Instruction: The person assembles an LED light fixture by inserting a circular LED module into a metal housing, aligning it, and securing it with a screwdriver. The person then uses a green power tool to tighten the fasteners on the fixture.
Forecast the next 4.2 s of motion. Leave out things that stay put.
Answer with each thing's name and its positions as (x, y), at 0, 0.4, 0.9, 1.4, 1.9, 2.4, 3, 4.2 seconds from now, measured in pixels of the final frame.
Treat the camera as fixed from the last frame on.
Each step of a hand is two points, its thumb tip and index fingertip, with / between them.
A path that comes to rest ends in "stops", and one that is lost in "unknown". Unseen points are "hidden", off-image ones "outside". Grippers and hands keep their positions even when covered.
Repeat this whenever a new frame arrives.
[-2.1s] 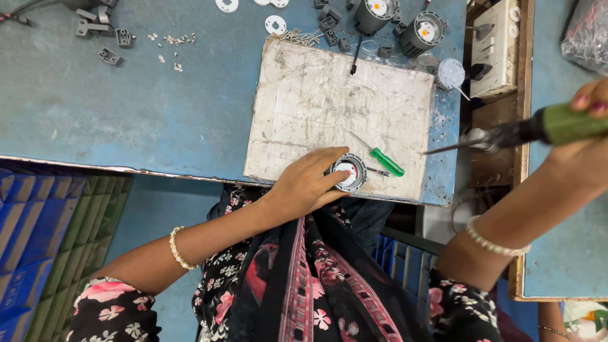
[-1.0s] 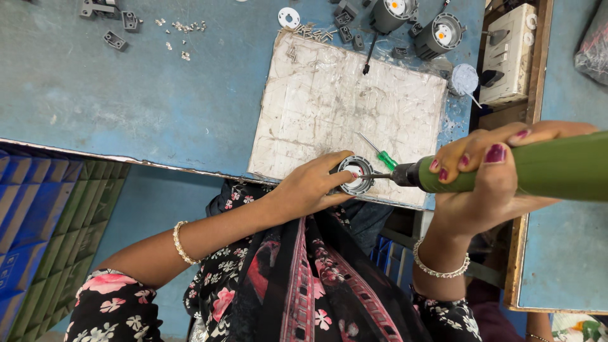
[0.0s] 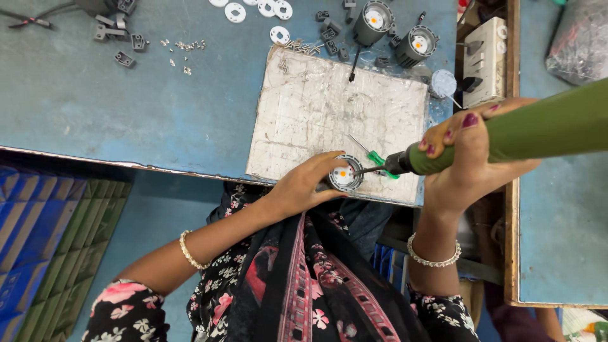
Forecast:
grey metal LED light housing: (345, 174) (345, 175) (345, 174) (342, 172) (343, 172) (342, 175) (345, 181) (330, 179)
green electric screwdriver: (503, 136) (495, 142) (476, 134) (462, 151) (473, 119) (459, 124) (590, 68) (590, 68)
left hand: (343, 197)/(344, 163) (349, 199)/(344, 136) (348, 195)/(342, 135) (347, 192)/(340, 133) (348, 193)/(337, 135) (348, 197)/(341, 142) (346, 195)/(348, 152) (326, 179)/(320, 133)
right hand: (473, 117)/(500, 113) (461, 119)/(489, 119) (438, 110)/(466, 104) (415, 133)/(505, 121) (423, 110)/(448, 102) (397, 122)/(442, 119) (572, 177)/(571, 172) (347, 185)/(345, 163)

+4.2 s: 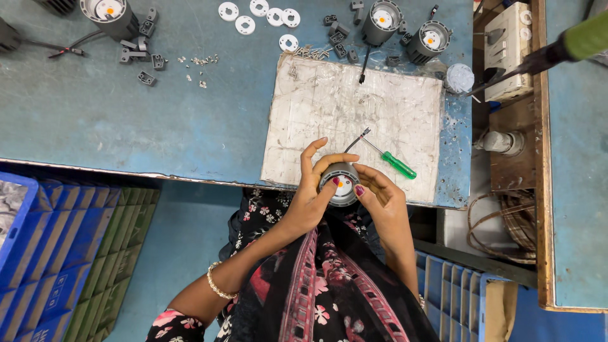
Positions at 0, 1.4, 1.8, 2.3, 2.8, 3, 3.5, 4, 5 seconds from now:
left hand: (335, 183)/(327, 139) (337, 184)/(332, 153) (339, 184)/(331, 152) (336, 184)/(333, 152) (342, 187)/(336, 155) (342, 186)/(336, 154) (339, 184)/(331, 152) (332, 177)/(323, 153) (329, 190)/(322, 153)
right hand: (358, 188)/(355, 167) (356, 194)/(352, 169) (355, 190)/(351, 167) (350, 186)/(350, 164) (352, 189)/(352, 167) (353, 189)/(353, 167) (349, 189)/(349, 168) (339, 187)/(341, 164) (347, 178)/(342, 162)

